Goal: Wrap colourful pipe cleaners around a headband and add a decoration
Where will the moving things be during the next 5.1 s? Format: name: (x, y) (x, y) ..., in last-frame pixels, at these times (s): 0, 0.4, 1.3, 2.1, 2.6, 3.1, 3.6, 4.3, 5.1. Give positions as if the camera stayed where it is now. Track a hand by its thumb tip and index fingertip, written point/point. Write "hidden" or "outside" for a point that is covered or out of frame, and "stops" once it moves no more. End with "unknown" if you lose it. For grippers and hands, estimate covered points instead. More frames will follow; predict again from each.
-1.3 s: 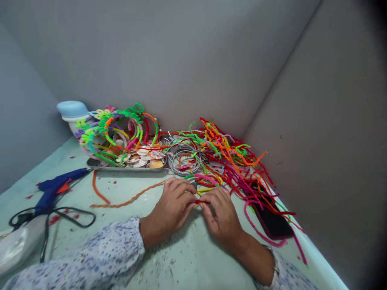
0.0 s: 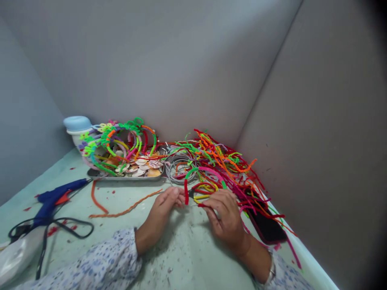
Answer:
red, green and pink wrapped headband: (203, 180) (192, 184) (193, 182) (193, 182) (185, 179) stops
tangled pile of colourful pipe cleaners: (225, 169) (225, 169) (225, 169) (225, 169) (225, 169) (223, 161) stops
left hand: (179, 190)/(184, 194) (188, 197)/(189, 203) (195, 206)/(191, 209) (196, 206)/(191, 214) (195, 201)/(190, 208) (195, 202)/(190, 210) (195, 203)/(191, 211) (190, 195)/(189, 207) (193, 201)/(190, 209)
right hand: (209, 206)/(204, 204) (210, 202)/(209, 191) (203, 194)/(201, 193) (203, 195)/(201, 194) (226, 180)/(222, 178) (233, 187)/(234, 190) (229, 189)/(230, 191) (227, 191)/(229, 193) (224, 200)/(217, 190)

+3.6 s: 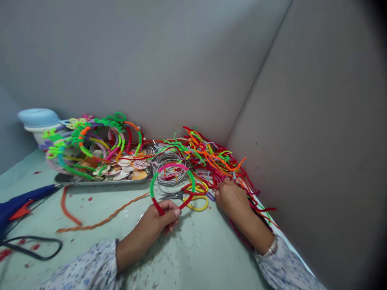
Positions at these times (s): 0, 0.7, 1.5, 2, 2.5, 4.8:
left hand: (182, 209)/(178, 218) (177, 201)/(176, 214) (180, 208)/(177, 216) (181, 206)/(177, 216) (181, 206)/(177, 215) (182, 209)/(177, 218)
right hand: (219, 190)/(220, 192) (217, 192)/(219, 194) (214, 203)/(207, 192) (200, 214)/(189, 208) (230, 181)/(218, 171) (219, 173)/(221, 172)

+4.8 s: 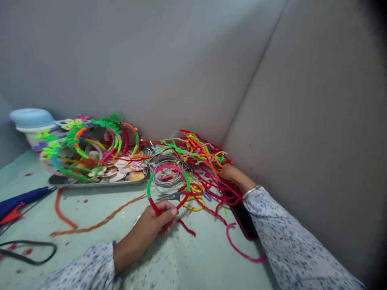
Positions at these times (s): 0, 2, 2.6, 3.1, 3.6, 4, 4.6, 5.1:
red, green and pink wrapped headband: (169, 185) (165, 184) (159, 183) (158, 184) (158, 182) (164, 183) (169, 185) (190, 179)
short red pipe cleaner: (187, 228) (187, 228) (187, 228) (180, 228) (180, 215) (180, 223) (175, 232) (175, 224)
left hand: (179, 209)/(175, 219) (177, 206)/(173, 214) (171, 203)/(169, 212) (168, 199)/(168, 211) (172, 204)/(173, 204) (176, 210)/(177, 207) (179, 214)/(176, 220) (177, 210)/(175, 207)

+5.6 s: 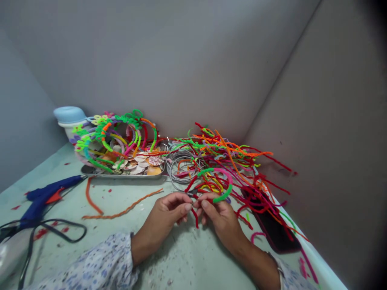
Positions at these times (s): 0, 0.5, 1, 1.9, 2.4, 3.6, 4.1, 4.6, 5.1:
red, green and pink wrapped headband: (211, 182) (209, 191) (207, 189) (204, 188) (217, 179) (206, 181) (196, 182) (200, 186) (200, 186)
short red pipe cleaner: (195, 216) (191, 220) (188, 218) (186, 214) (185, 212) (185, 215) (181, 212) (185, 218) (186, 217)
left hand: (193, 205)/(191, 205) (192, 205)/(192, 205) (191, 207)/(191, 208) (193, 204)/(192, 211) (190, 199)/(188, 202) (194, 204)/(191, 203) (187, 195)/(184, 201) (193, 206)/(192, 209) (194, 209)/(193, 208)
right hand: (203, 201)/(199, 202) (191, 214)/(189, 219) (192, 214)/(190, 218) (191, 214)/(188, 221) (205, 203)/(202, 201) (201, 204)/(199, 202) (207, 197)/(215, 194) (198, 209)/(193, 205) (199, 209)/(194, 205)

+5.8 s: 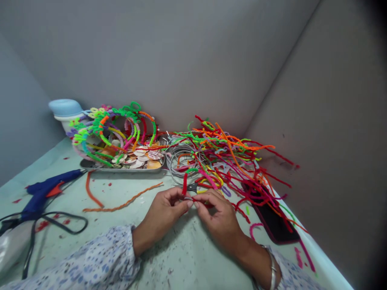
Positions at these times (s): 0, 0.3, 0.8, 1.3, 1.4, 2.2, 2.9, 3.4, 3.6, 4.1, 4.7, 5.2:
short red pipe cleaner: (187, 209) (186, 213) (185, 214) (184, 211) (184, 211) (185, 210) (186, 217) (185, 219) (184, 220) (184, 220) (184, 214) (189, 210)
left hand: (194, 202)/(191, 203) (194, 203)/(192, 204) (194, 203)/(193, 205) (194, 202)/(192, 206) (193, 202)/(191, 206) (192, 201)/(189, 203) (196, 205)/(192, 210) (194, 203)/(190, 209) (192, 203)/(188, 211) (189, 207)/(184, 216) (187, 209)/(183, 216) (195, 210)/(190, 211)
right hand: (198, 203)/(194, 201) (198, 203)/(195, 202) (198, 203)/(194, 201) (198, 203)/(193, 198) (198, 203)/(194, 198) (199, 203)/(194, 200) (200, 204)/(195, 203) (198, 205)/(194, 206) (197, 206)/(192, 207) (198, 209)/(191, 210) (197, 209)/(192, 212) (199, 206)/(194, 207)

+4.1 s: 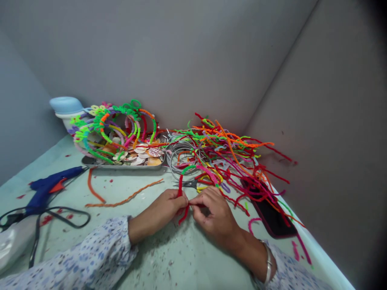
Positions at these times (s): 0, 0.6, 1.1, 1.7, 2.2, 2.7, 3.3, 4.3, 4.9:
short red pipe cleaner: (184, 214) (184, 209) (189, 205) (190, 194) (189, 192) (187, 192) (186, 194) (186, 193) (191, 192)
left hand: (189, 202)/(184, 210) (187, 204)/(183, 211) (195, 205)/(190, 206) (195, 202)/(192, 206) (193, 199)/(192, 204) (190, 198)/(190, 205) (187, 201)/(182, 207) (186, 200)/(184, 205) (189, 195)/(186, 197)
right hand: (197, 204)/(191, 205) (197, 204)/(192, 206) (198, 201)/(194, 202) (197, 202)/(195, 203) (197, 201)/(195, 202) (196, 203)/(192, 205) (193, 209)/(190, 215) (193, 207)/(187, 207) (196, 200)/(192, 203)

